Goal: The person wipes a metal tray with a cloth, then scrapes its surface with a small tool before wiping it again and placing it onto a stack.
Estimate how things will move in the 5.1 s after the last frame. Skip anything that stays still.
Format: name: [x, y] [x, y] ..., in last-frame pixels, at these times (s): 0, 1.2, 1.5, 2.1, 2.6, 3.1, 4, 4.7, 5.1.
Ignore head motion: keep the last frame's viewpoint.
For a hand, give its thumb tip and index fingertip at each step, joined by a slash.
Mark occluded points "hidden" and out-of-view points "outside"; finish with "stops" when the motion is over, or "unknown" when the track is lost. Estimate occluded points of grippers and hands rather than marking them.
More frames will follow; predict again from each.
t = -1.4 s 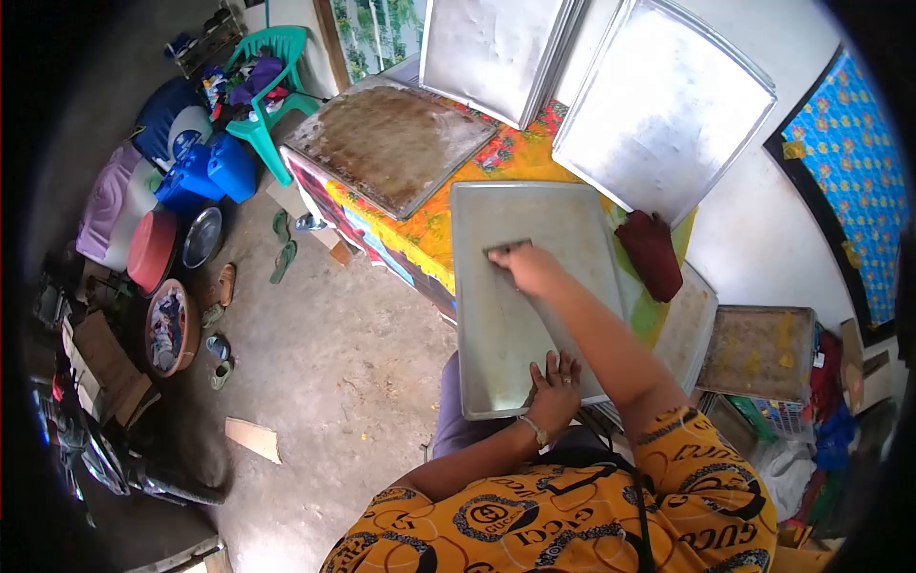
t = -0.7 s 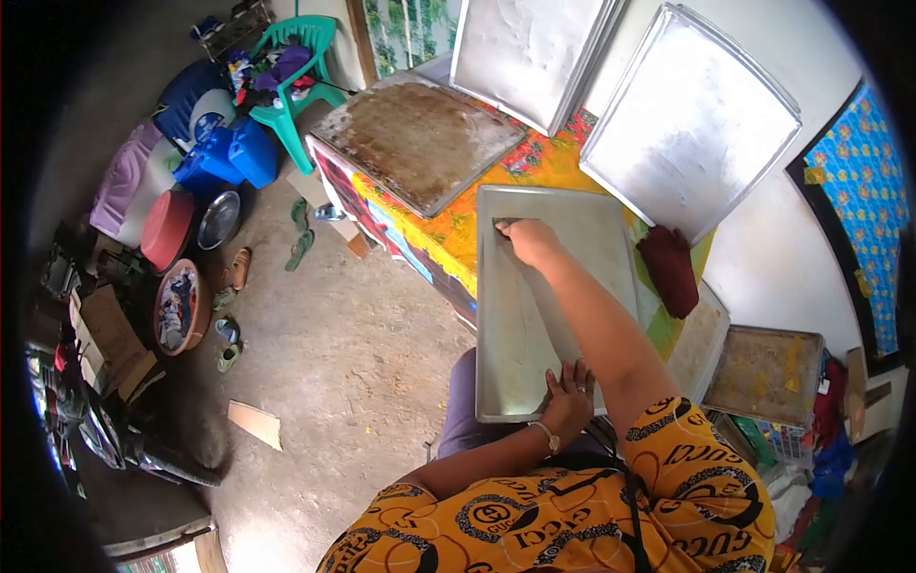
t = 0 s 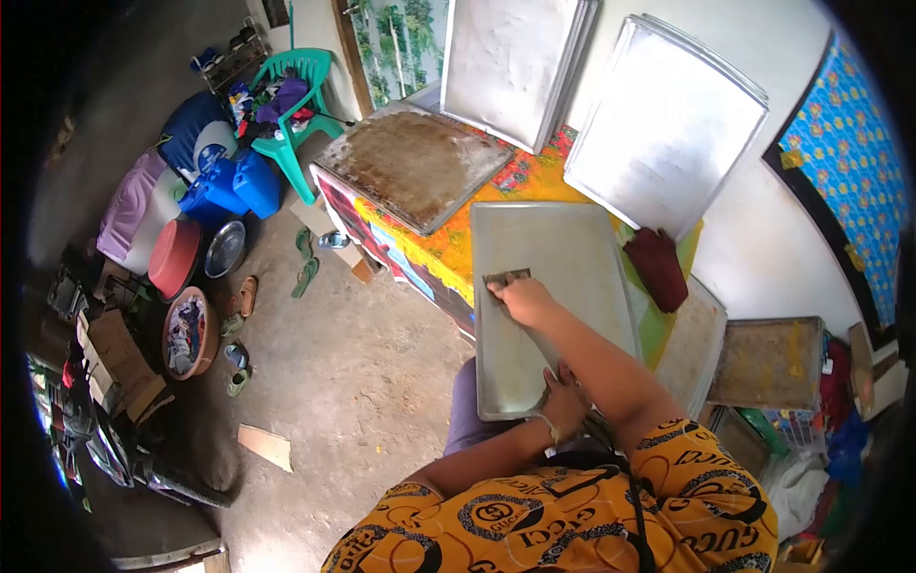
gray metal baking tray: [552, 304] [599, 338] [590, 342] [566, 335] [561, 327] [560, 325] [558, 324] [569, 331] [549, 338]
small dark square scraper: [505, 281] [593, 417] [589, 423] [530, 325] [527, 317] [512, 318] [534, 243] [568, 382] [638, 409]
left hand: [578, 405]/[583, 378] [559, 438]/[560, 431] [560, 440]/[562, 433] [572, 441]/[575, 440] [573, 431]/[574, 442] [571, 435]/[569, 444] [571, 440]/[574, 444] [571, 433]/[571, 440] [478, 406]/[484, 409]
right hand: [498, 292]/[493, 287] [600, 429]/[578, 412] [600, 438]/[575, 423] [543, 338]/[513, 326] [543, 329]/[512, 318] [527, 332]/[500, 322] [529, 266]/[525, 259] [577, 396]/[559, 375] [654, 426]/[635, 403]

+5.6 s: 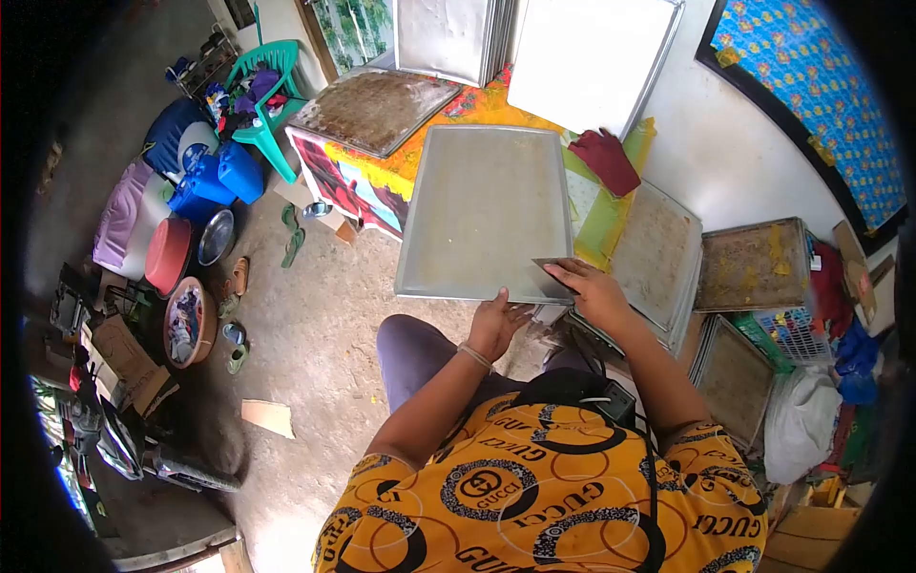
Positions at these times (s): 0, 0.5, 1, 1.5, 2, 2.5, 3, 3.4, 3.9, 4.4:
gray metal baking tray: [488, 211] [442, 260] [425, 278] [426, 265] [417, 258] [412, 254] [410, 251] [412, 254] [412, 260] [424, 257]
small dark square scraper: [555, 272] [581, 275] [547, 281] [538, 273] [500, 230] [471, 192] [463, 185] [459, 185] [501, 247] [450, 250]
left hand: [505, 291]/[516, 289] [401, 342]/[393, 328] [361, 354]/[349, 337] [363, 345]/[350, 327] [363, 345]/[351, 328] [361, 344]/[349, 327] [357, 338]/[346, 325] [358, 341]/[347, 327] [359, 343]/[349, 328] [379, 333]/[368, 317]
right hand: [581, 292]/[549, 266] [603, 301]/[572, 275] [567, 296]/[536, 287] [559, 291]/[530, 283] [514, 243]/[488, 234] [482, 204]/[459, 200] [478, 193]/[451, 193] [472, 187]/[446, 188] [519, 260]/[487, 253] [461, 263]/[439, 259]

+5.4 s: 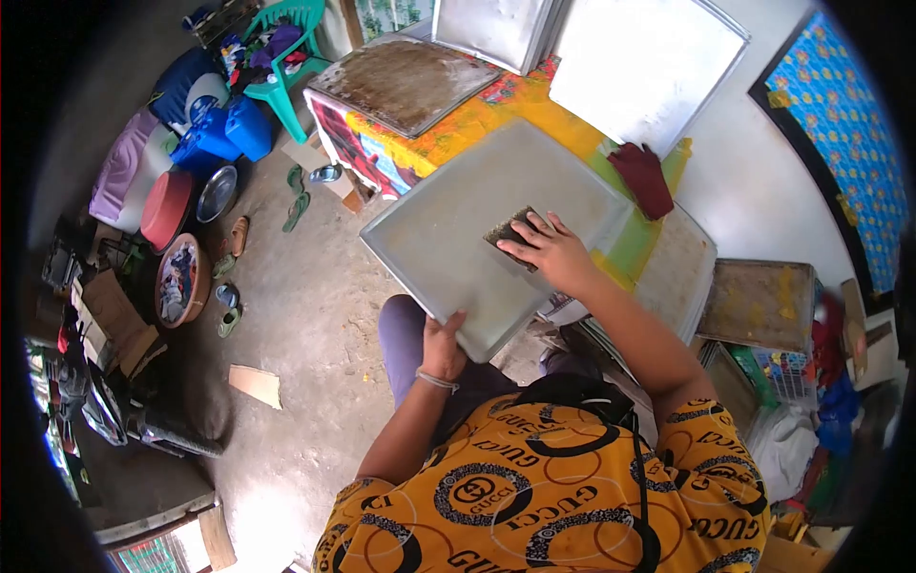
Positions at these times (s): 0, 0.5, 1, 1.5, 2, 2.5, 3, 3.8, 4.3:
gray metal baking tray: [494, 229] [523, 209] [530, 202] stops
small dark square scraper: [515, 238] [571, 262] [476, 260] [412, 277] [351, 310] [471, 269] [379, 290] [290, 388] [279, 365]
maroon cloth: [643, 179] [643, 179] [643, 179] [643, 179] [639, 168] [685, 176] [509, 162] [299, 298] [326, 316]
left hand: [462, 312]/[453, 294] [500, 298]/[507, 294] [343, 307]/[321, 292] [393, 290]/[407, 278] [334, 318]/[347, 309] [452, 271]/[470, 263] [364, 292]/[379, 308] [281, 390]/[295, 405] [283, 384]/[281, 386]
right hand: [537, 253]/[503, 242] [584, 283]/[560, 265] [492, 288]/[466, 266] [433, 306]/[407, 279] [628, 176]/[642, 153] [714, 175]/[700, 163] [543, 129]/[508, 118] [270, 309]/[282, 293] [294, 308]/[298, 302]

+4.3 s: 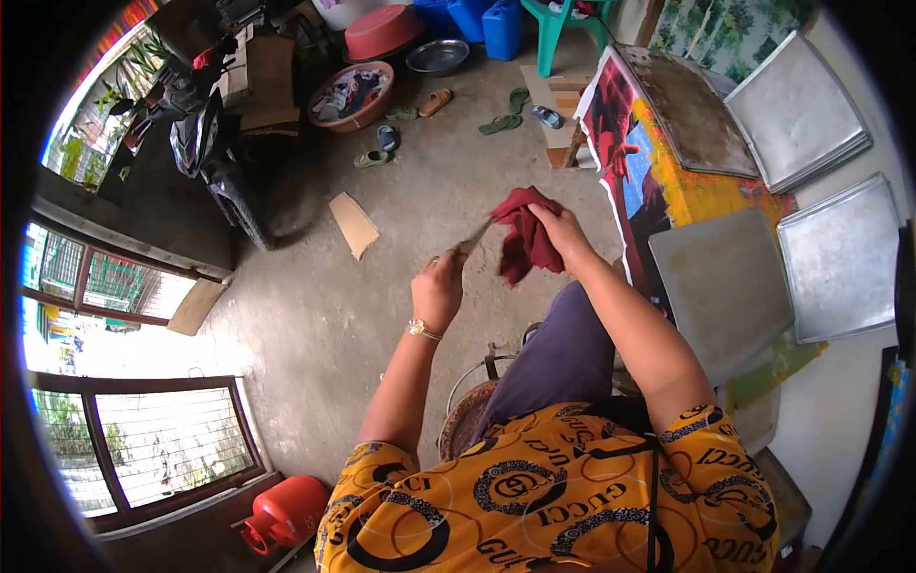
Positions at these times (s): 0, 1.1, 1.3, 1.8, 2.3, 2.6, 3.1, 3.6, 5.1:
small dark square scraper: [474, 239] [459, 234] [457, 233] [499, 218] [668, 265] [719, 333] [774, 362] [786, 371] [785, 370]
maroon cloth: [525, 233] [465, 233] [524, 219] [594, 229] [756, 303] [748, 321] stops
left hand: [462, 258]/[456, 257] [452, 248]/[461, 232] [432, 245]/[449, 235] [484, 227]/[498, 218] [669, 270]/[671, 264] [727, 330]/[726, 328] [693, 335]/[686, 296] [547, 350]/[553, 310] [734, 563]/[803, 534]
right hand: [528, 207]/[527, 205] [484, 254]/[476, 220] [519, 213]/[529, 203] [623, 255]/[625, 220] [767, 333]/[788, 318] [752, 373]/[743, 359] [780, 391]/[775, 389] [790, 388]/[793, 386] [737, 321]/[762, 314]

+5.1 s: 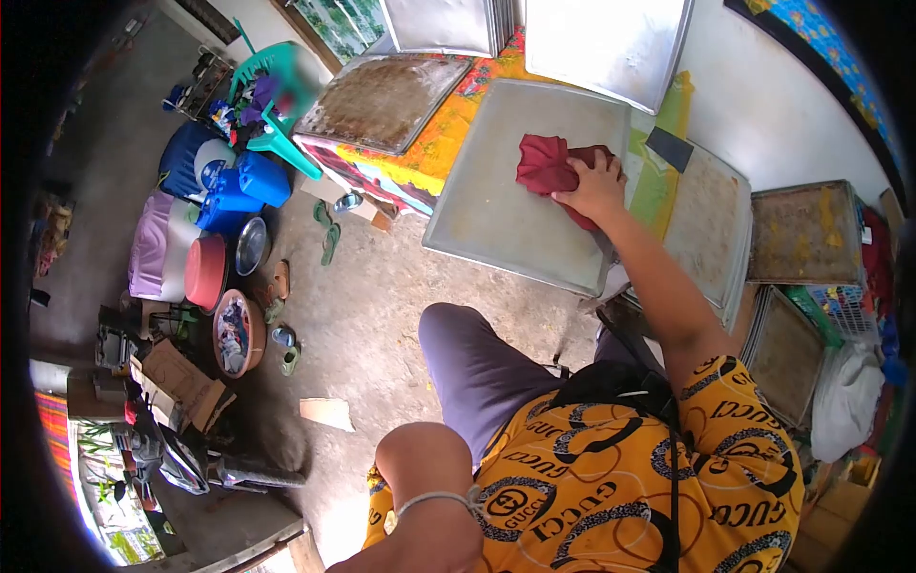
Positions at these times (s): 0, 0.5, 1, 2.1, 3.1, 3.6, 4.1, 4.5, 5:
maroon cloth: [565, 175] [606, 126] [543, 94] [366, 270] [337, 410] [339, 403] [454, 246] [623, 140] [573, 111]
left hand: outside [542, 262]/[573, 236] [542, 278]/[574, 244] [553, 276]/[560, 235] [313, 412]/[315, 411] [304, 405]/[304, 400] [349, 258]/[379, 234] [415, 228]/[435, 227] [413, 210]/[423, 204]
right hand: [559, 195]/[576, 156] [610, 131]/[622, 109] [529, 97]/[559, 79] [355, 266]/[360, 258] [346, 331]/[349, 312] [387, 334]/[368, 297] [461, 240]/[445, 185] [610, 124]/[639, 105] [546, 99]/[558, 83]

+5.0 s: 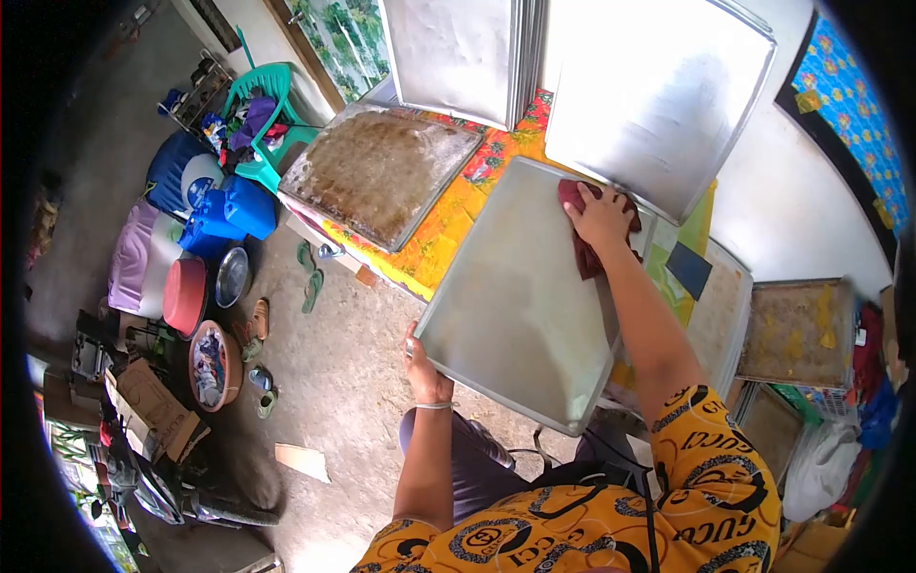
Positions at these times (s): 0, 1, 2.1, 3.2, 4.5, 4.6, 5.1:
gray metal baking tray: [527, 289] [541, 295] [545, 310] [551, 330] [558, 345] [554, 332] [478, 374]
maroon cloth: [594, 221] [477, 362] [629, 234] [666, 439] [727, 457] [724, 459] [733, 447]
left hand: [408, 335]/[418, 321] [386, 349]/[427, 322] [491, 394]/[507, 394] [460, 494]/[453, 469] [521, 438]/[542, 408] [511, 416]/[544, 389] [405, 492]/[402, 479]
right hand: [568, 207]/[583, 185] [457, 388]/[442, 362] [598, 225]/[611, 199] [673, 446]/[664, 417] [733, 454]/[746, 422] [731, 456]/[743, 425] [738, 442]/[749, 409]

